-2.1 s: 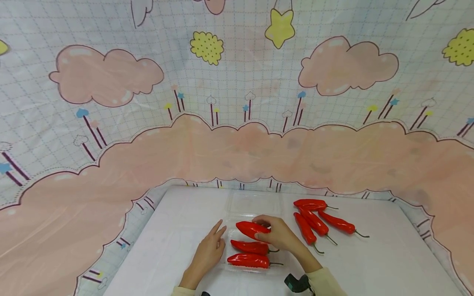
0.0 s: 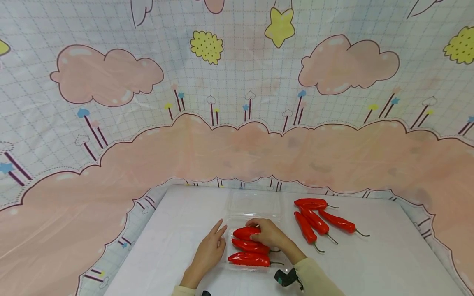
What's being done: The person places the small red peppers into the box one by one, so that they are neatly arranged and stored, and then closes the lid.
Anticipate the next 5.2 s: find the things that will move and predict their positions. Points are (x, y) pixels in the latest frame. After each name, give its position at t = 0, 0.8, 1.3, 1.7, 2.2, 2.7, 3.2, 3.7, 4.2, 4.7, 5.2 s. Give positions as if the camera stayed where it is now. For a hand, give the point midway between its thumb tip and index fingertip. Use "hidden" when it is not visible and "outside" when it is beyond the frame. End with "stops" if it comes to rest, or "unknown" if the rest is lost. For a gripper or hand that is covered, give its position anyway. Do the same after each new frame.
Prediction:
right hand: (243, 233) (244, 230) (248, 223) (253, 220) (264, 218) (278, 216) (290, 214) (299, 218) (299, 223) stops

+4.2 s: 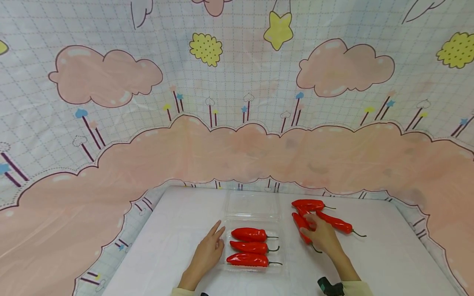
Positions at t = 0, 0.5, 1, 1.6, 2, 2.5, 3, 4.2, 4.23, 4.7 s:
slender red pepper: (303, 228) (303, 228) (304, 228) (303, 227) (303, 224) (302, 220) (299, 216) (287, 218) (286, 218) (279, 221)
right hand: (297, 223) (296, 226) (298, 227) (298, 227) (299, 225) (298, 223) (296, 219) (283, 220) (282, 220) (275, 224)

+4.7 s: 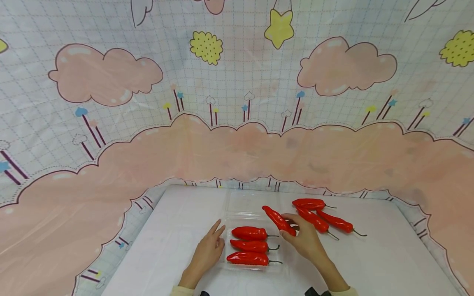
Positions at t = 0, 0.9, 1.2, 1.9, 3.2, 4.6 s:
slender red pepper: (279, 220) (265, 228) (260, 230) (252, 234) (246, 237) (243, 238)
right hand: (275, 223) (262, 231) (257, 234) (249, 237) (245, 239) (260, 221)

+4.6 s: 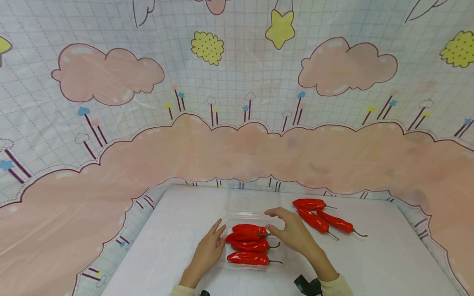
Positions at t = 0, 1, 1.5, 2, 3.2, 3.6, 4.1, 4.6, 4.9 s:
right hand: (261, 220) (280, 214) (291, 214) (301, 215) (309, 219) stops

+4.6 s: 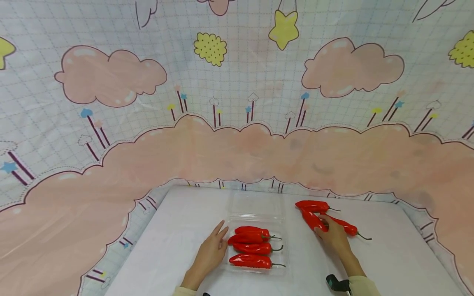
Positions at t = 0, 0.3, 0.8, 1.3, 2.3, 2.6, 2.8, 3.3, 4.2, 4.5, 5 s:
plump red pepper: (314, 222) (314, 222) (316, 222) (316, 220) (306, 216) (302, 217) (300, 217) (294, 221) (279, 229) (273, 235) (263, 242)
right hand: (312, 223) (313, 223) (314, 224) (314, 220) (305, 218) (301, 219) (298, 219) (292, 223) (278, 230) (271, 235) (262, 242)

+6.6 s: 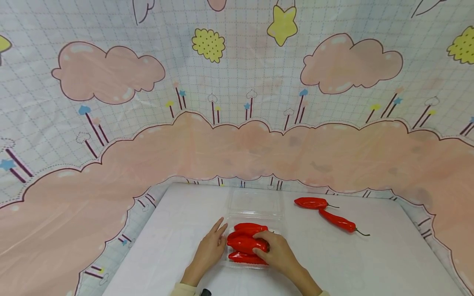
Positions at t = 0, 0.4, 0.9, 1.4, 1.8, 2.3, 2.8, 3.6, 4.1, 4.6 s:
right hand: (248, 245) (251, 240) (256, 233) (265, 225) (274, 218) (286, 214) (298, 214) (317, 214) (326, 214) (332, 215)

